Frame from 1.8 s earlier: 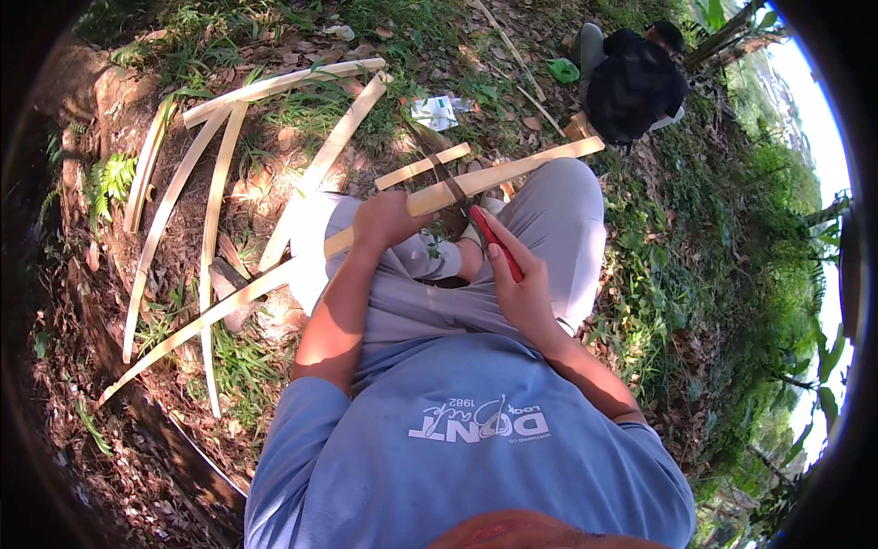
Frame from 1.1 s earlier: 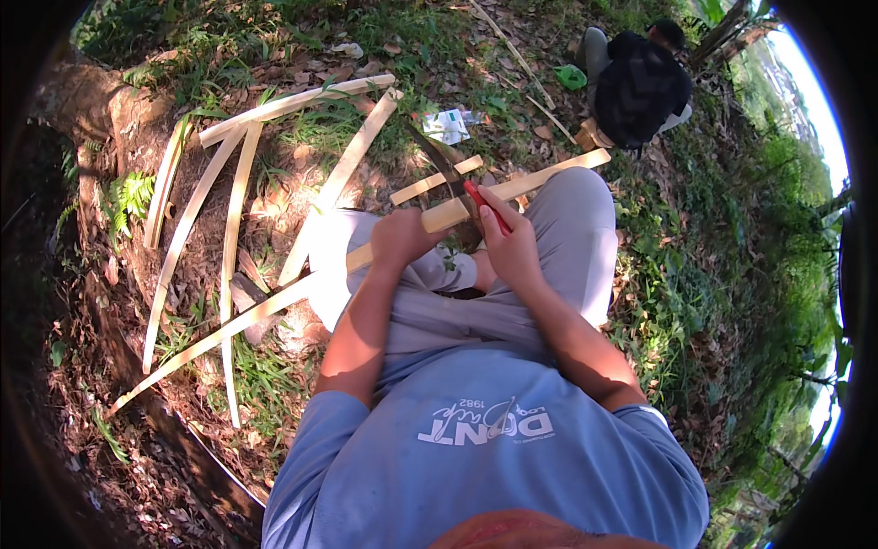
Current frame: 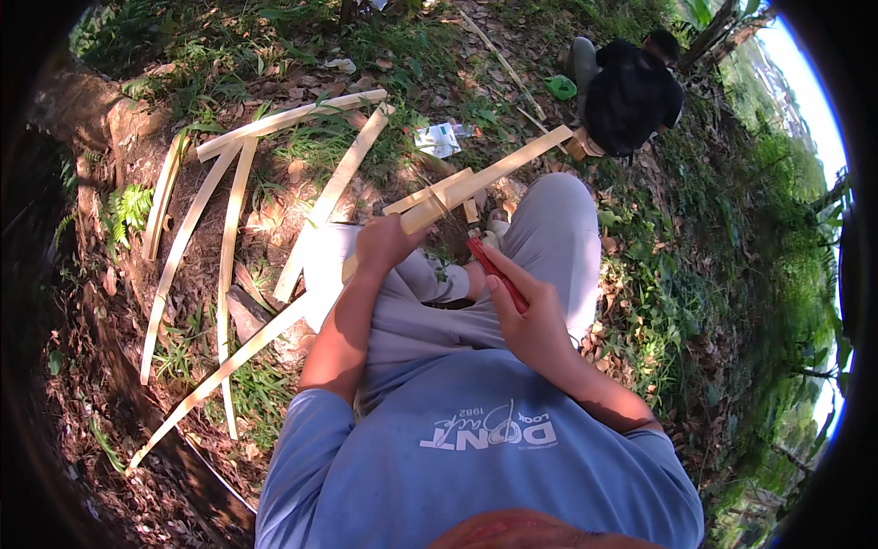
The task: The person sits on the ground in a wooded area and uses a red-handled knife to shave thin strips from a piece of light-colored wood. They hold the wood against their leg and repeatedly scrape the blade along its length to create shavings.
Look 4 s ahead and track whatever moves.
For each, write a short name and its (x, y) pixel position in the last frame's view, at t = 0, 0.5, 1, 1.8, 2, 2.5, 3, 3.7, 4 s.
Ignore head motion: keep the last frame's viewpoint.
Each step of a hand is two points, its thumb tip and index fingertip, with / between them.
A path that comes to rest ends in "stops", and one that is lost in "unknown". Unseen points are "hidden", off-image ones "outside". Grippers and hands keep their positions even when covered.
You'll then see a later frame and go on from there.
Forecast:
red-handled hand saw: (464, 232) (437, 220) (397, 239) (374, 229) (370, 228) (362, 220) (349, 212) (336, 197) (335, 184)
long tapered pale wooden strip: (372, 247) (334, 241) (326, 258) stops
left hand: (428, 231)/(395, 230) (387, 212)/(361, 216) (368, 227)/(345, 227) (370, 224)/(346, 220) (369, 224)/(346, 223) (366, 221)/(345, 220) (363, 221)/(336, 215) (357, 225)/(340, 219) (361, 222)/(346, 214)
right hand: (493, 281)/(489, 250) (488, 271)/(481, 234) (450, 292)/(438, 254) (431, 292)/(417, 249) (422, 289)/(407, 251) (414, 274)/(400, 238) (398, 258)/(385, 225) (373, 232)/(360, 206) (368, 218)/(359, 193)

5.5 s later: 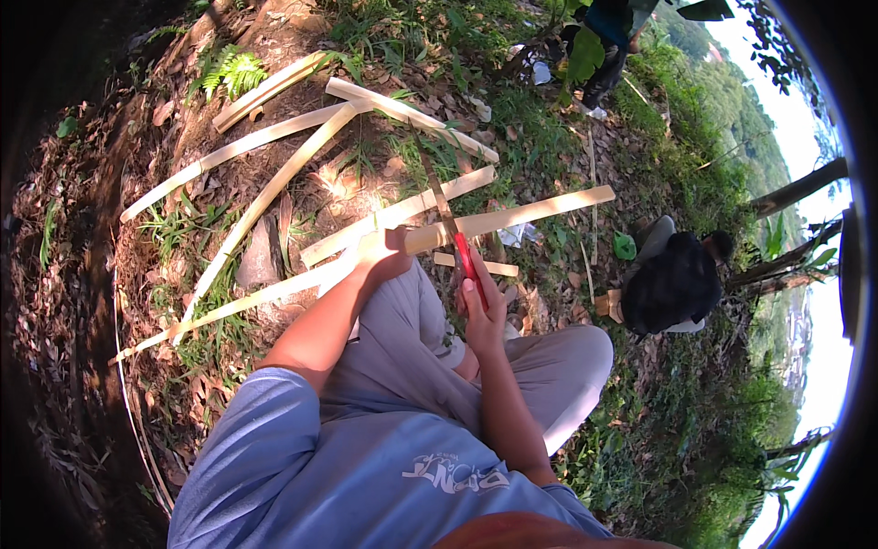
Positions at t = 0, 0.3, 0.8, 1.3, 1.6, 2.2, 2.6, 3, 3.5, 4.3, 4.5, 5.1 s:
red-handled hand saw: (450, 222) (447, 225) (451, 224) (448, 228) (449, 231) (453, 252) (480, 333) (481, 328) (471, 285) (456, 255) (483, 317) (432, 207)
left hand: (408, 248)/(404, 241) (413, 250)/(412, 241) (435, 254)/(412, 244) (436, 256)/(412, 242) (423, 255)/(411, 244) (417, 256)/(410, 248) (418, 251)/(413, 240) (421, 250)/(415, 240) (419, 248)/(423, 237) (414, 254)/(414, 243) (421, 254)/(413, 243) (416, 243)/(413, 233)
right hand: (466, 282)/(475, 251) (465, 281)/(472, 251) (471, 282)/(475, 257) (469, 282)/(473, 255) (468, 288)/(473, 262) (463, 312)/(472, 280) (497, 406)/(504, 373) (502, 406)/(508, 372) (493, 347)/(497, 316) (476, 315)/(479, 288) (505, 388)/(511, 358) (441, 252)/(446, 231)

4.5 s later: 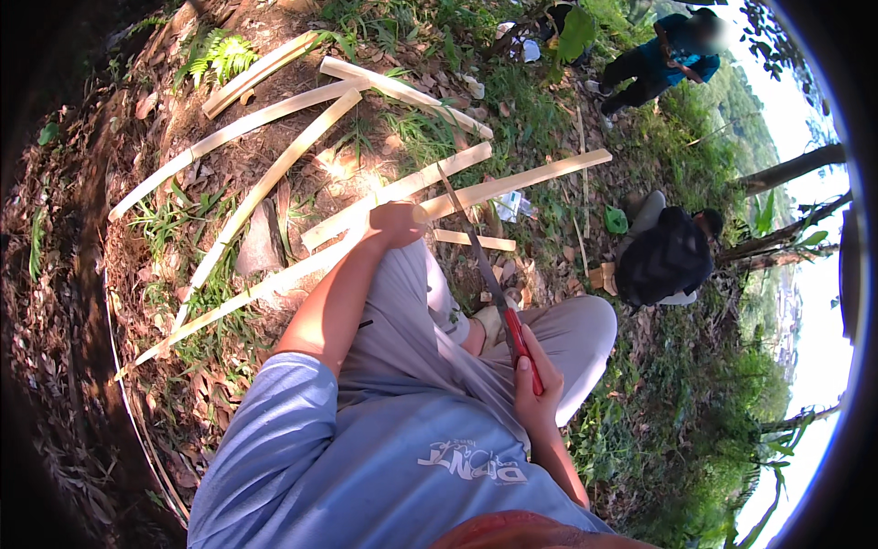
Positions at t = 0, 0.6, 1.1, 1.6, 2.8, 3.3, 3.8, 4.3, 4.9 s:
red-handled hand saw: (495, 290) (440, 182) (466, 218) (653, 270) (608, 281) stops
long tapered pale wooden strip: (379, 231) (368, 229) (374, 232) (375, 227) (360, 235) (372, 230) stops
left hand: (423, 230)/(414, 220) (414, 220)/(410, 209) (423, 229)/(417, 217) (394, 186)/(394, 180) (375, 197)/(365, 165) (431, 294)/(442, 314) (295, 351)/(286, 327) (418, 391)/(456, 339) (360, 316)/(352, 321)
right hand: (521, 359)/(524, 329) (451, 226)/(454, 205) (498, 272)/(504, 245) (658, 331)/(663, 311) (628, 328)/(628, 312) (627, 325)/(628, 309) (613, 327)/(620, 312) (606, 323)/(617, 308) (613, 326)/(619, 309)

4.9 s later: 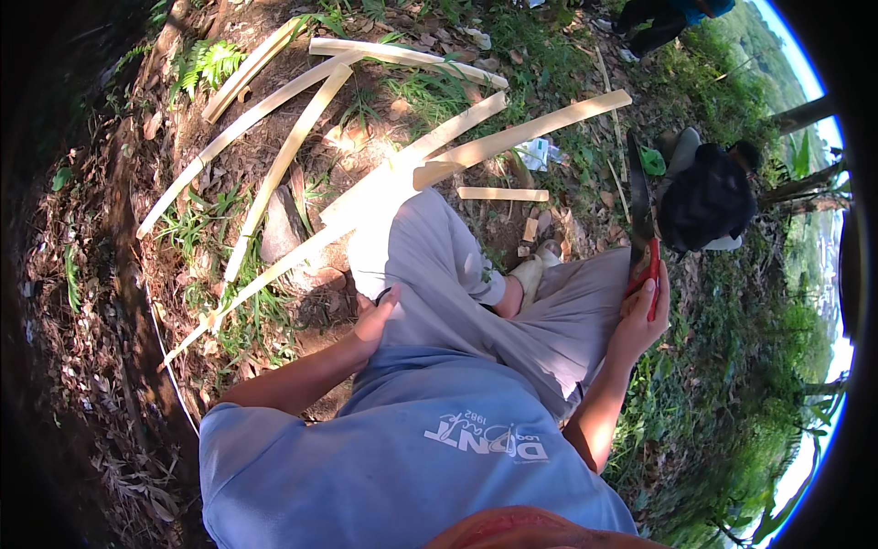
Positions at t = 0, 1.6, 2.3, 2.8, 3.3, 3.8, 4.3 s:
red-handled hand saw: (643, 228) (694, 246) (558, 228) (564, 245) (532, 202) (548, 268) (529, 216)
long tapered pale wooden strip: (388, 192) (446, 212) (438, 232) (448, 236) (442, 240) stops
left hand: (388, 287)/(384, 291) (519, 209)/(494, 178) (497, 223)/(485, 206) (499, 242)/(489, 227) stops
right hand: (652, 280)/(658, 261) (710, 309)/(711, 285) (584, 280)/(590, 258) (580, 299)/(588, 277) (547, 243)/(554, 224) (567, 323)/(573, 299) (543, 255)/(549, 236)

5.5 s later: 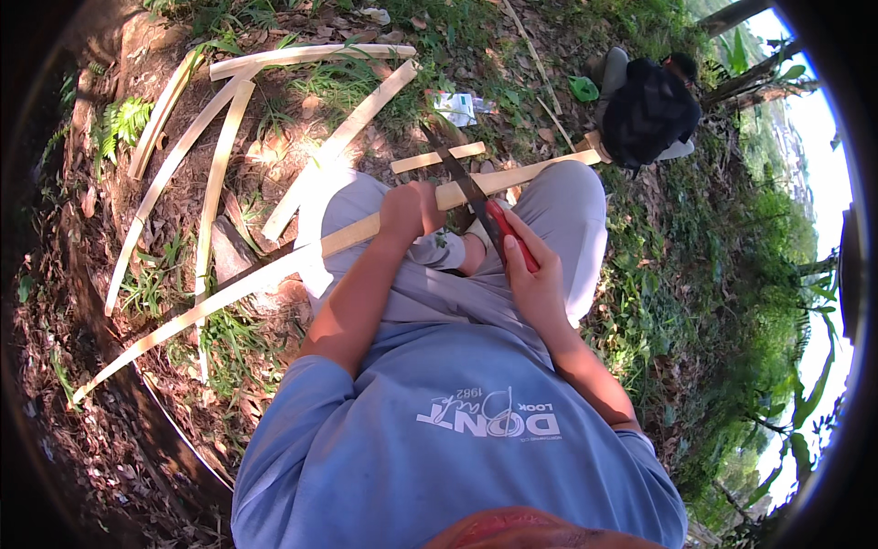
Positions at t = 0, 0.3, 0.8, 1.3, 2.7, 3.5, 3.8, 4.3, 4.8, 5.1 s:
red-handled hand saw: (476, 199) (509, 240) (428, 152) (395, 143) (427, 183) (429, 204) (454, 204) (414, 219) (384, 219) (395, 212)
long tapered pale wooden strip: (381, 221) (381, 220) (364, 214) (345, 208) (329, 216) (325, 226) (326, 225) (297, 232) (302, 233) (306, 219)
left hand: (437, 212)/(426, 201) (437, 210)/(428, 200) (421, 202)/(406, 194) (393, 180)/(376, 170) (378, 178)/(367, 173) (378, 188)/(363, 181) (382, 187)/(372, 177) (349, 200)/(340, 184) (344, 207)/(325, 194) (345, 199)/(327, 187)
right hand: (506, 238)/(506, 215) (546, 283)/(545, 254) (446, 187)/(448, 163) (425, 196)/(424, 162) (489, 227)/(480, 196) (502, 246)/(490, 211) (528, 251)/(517, 214) (482, 240)/(469, 206) (449, 249)/(439, 217) (457, 249)/(447, 215)

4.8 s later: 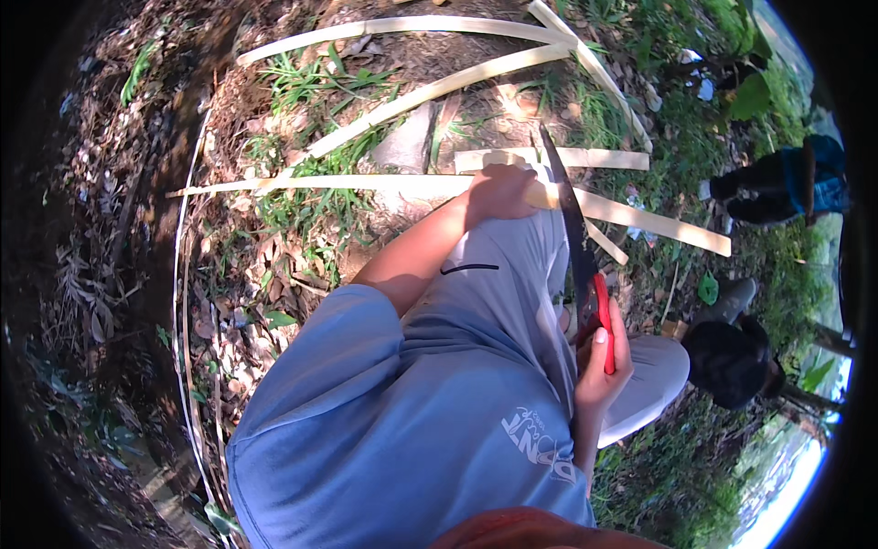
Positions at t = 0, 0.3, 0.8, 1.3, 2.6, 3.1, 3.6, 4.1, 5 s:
red-handled hand saw: (583, 264) (596, 269) (645, 292) (748, 332) (704, 366) (722, 303) (690, 398) (719, 296) (710, 295)
long tapered pale wooden strip: (487, 188) (502, 184) (535, 200) (556, 207) (618, 275) (616, 278) (608, 272) stops
left hand: (537, 210)/(531, 184) (545, 206)/(539, 182) (612, 234)/(606, 219) (735, 288)/(736, 275) (682, 310)/(675, 288) (665, 308)/(665, 291) (661, 305)/(658, 283) stops
right hand: (604, 331)/(613, 302) (606, 336)/(620, 308) (654, 364)/(667, 340) (715, 424)/(733, 400) (677, 440)/(695, 422) (709, 357)/(721, 342) (671, 458)/(686, 440) (706, 342)/(717, 326) (697, 350)/(707, 334)

